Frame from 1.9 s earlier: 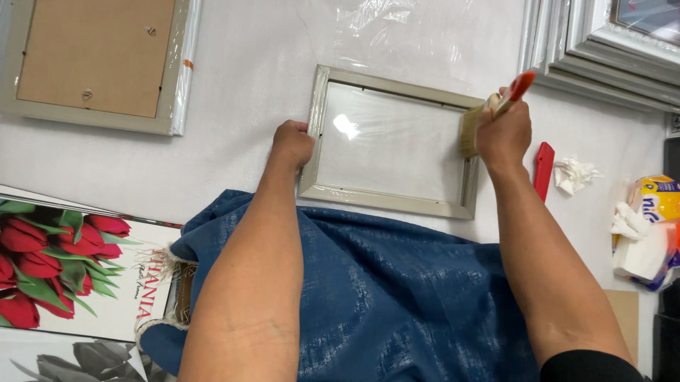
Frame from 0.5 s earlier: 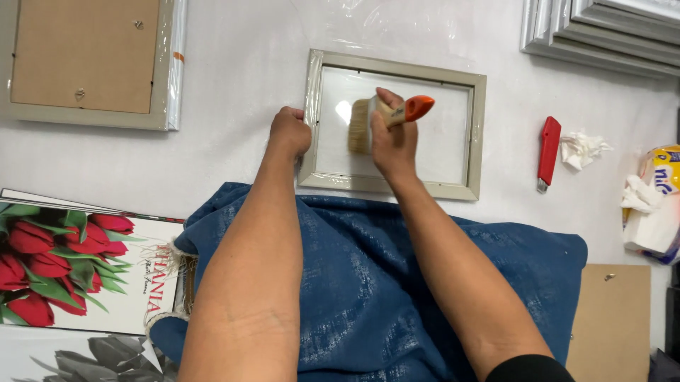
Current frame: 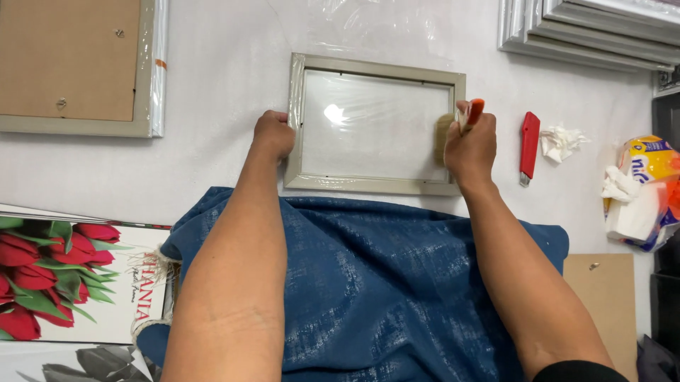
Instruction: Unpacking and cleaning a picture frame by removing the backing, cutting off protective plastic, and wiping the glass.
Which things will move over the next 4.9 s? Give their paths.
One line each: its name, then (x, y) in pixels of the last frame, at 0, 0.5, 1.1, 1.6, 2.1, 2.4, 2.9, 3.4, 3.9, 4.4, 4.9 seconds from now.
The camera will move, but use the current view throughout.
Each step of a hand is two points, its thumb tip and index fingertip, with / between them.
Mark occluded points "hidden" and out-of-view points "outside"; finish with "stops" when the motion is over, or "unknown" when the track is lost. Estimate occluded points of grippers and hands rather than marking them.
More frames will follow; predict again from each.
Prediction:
wooden paintbrush with orange tip: (459, 125) (421, 133) (396, 148) (488, 154) (522, 133) (449, 119) (444, 119) (452, 159) (311, 91) (424, 126) (498, 151)
crumpled white tissue: (561, 142) (561, 142) (561, 142) (561, 142) (561, 142) (561, 142) (561, 142) (561, 142) (561, 142) (561, 142) (558, 129)
right hand: (459, 127)/(460, 106) (405, 121)/(412, 98) (380, 146)/(383, 124) (473, 160)/(483, 146) (501, 134)/(514, 110) (439, 119)/(435, 101) (440, 130)/(433, 114) (452, 181)/(442, 167) (311, 99)/(305, 81) (416, 135)/(419, 111) (566, 138)/(564, 122)

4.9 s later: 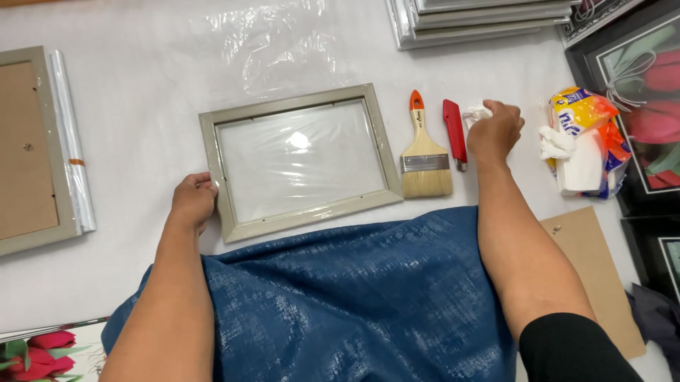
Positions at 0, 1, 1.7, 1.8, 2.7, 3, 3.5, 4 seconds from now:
crumpled white tissue: (477, 116) (332, 146) (327, 117) (320, 126) (331, 133) (320, 118) (316, 134) (283, 142)
right hand: (488, 122)/(482, 107) (340, 153)/(342, 147) (340, 124)/(335, 119) (333, 131)/(326, 123) (348, 141)/(344, 135) (338, 123)/(333, 113) (332, 139)/(327, 133) (302, 147)/(296, 142)

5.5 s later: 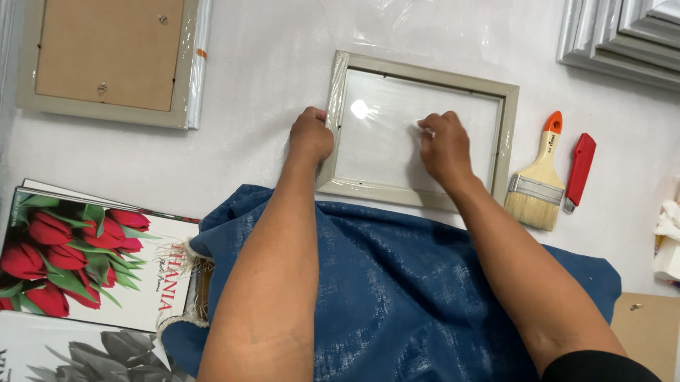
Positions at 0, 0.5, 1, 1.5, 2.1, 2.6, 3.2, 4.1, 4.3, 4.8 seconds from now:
crumpled white tissue: (421, 127) (365, 118) (349, 79) (337, 92) (332, 148) (390, 160) (465, 175) (479, 119) (485, 94) (464, 172)
left hand: (323, 133)/(327, 122) (319, 133)/(324, 123) (318, 129)/(323, 118) (316, 123)/(320, 112) (317, 121)/(321, 109) (315, 124)/(322, 113) (319, 125)/(326, 113) stops
right hand: (425, 137)/(421, 129) (376, 125)/(368, 120) (362, 84)/(353, 78) (350, 97)/(343, 92) (334, 159)/(334, 142) (396, 172)/(393, 152) (471, 184)/(472, 165) (486, 123)/(491, 121) (493, 102)/(496, 99) (465, 173)/(472, 171)

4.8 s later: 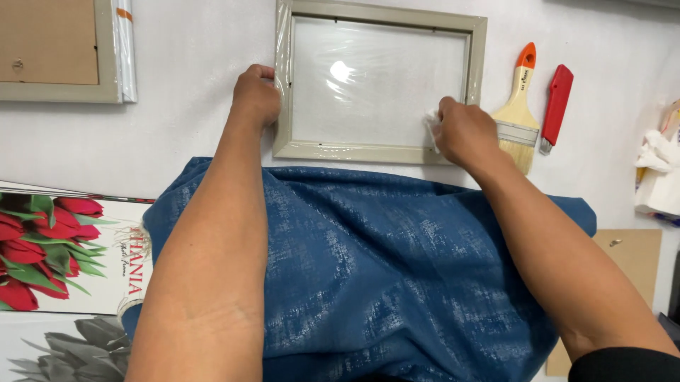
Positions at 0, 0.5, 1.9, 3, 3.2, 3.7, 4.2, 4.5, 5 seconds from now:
crumpled white tissue: (433, 123) (434, 71) (411, 48) (384, 94) (388, 43) (377, 61) (361, 113) (363, 43) (347, 87)
right hand: (435, 124)/(443, 121) (444, 75)/(444, 67) (421, 49)/(423, 47) (390, 94)/(395, 95) (400, 44)/(403, 48) (382, 58)/(388, 64) (366, 114)/(372, 116) (371, 44)/(374, 45) (352, 87)/(359, 91)

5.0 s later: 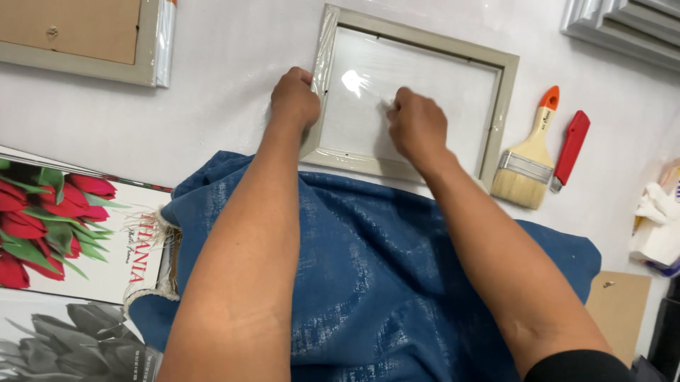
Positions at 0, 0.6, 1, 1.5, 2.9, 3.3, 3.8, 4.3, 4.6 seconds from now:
crumpled white tissue: (388, 108) (389, 80) (382, 71) (361, 134) (340, 60) (336, 25) (399, 53) (474, 77) (491, 92)
right hand: (393, 109)/(397, 114) (397, 87)/(399, 90) (391, 73)/(392, 76) (365, 139)/(371, 138) (348, 64)/(351, 55) (346, 27)/(346, 30) (407, 55)/(406, 51) (484, 78)/(481, 75) (501, 96)/(498, 96)

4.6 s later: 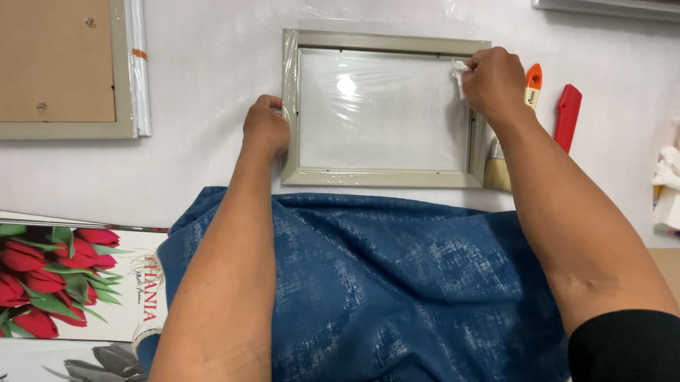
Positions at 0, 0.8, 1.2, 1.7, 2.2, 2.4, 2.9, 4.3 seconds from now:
crumpled white tissue: (460, 73) (455, 172) (424, 168) (417, 146) (353, 166) (342, 144) (293, 163) (302, 112)
right hand: (471, 75)/(469, 75) (460, 174)/(456, 170) (428, 170)/(424, 164) (431, 145)/(428, 145) (364, 168)/(361, 166) (352, 150)/(351, 149) (309, 165)/(301, 163) (304, 123)/(309, 120)

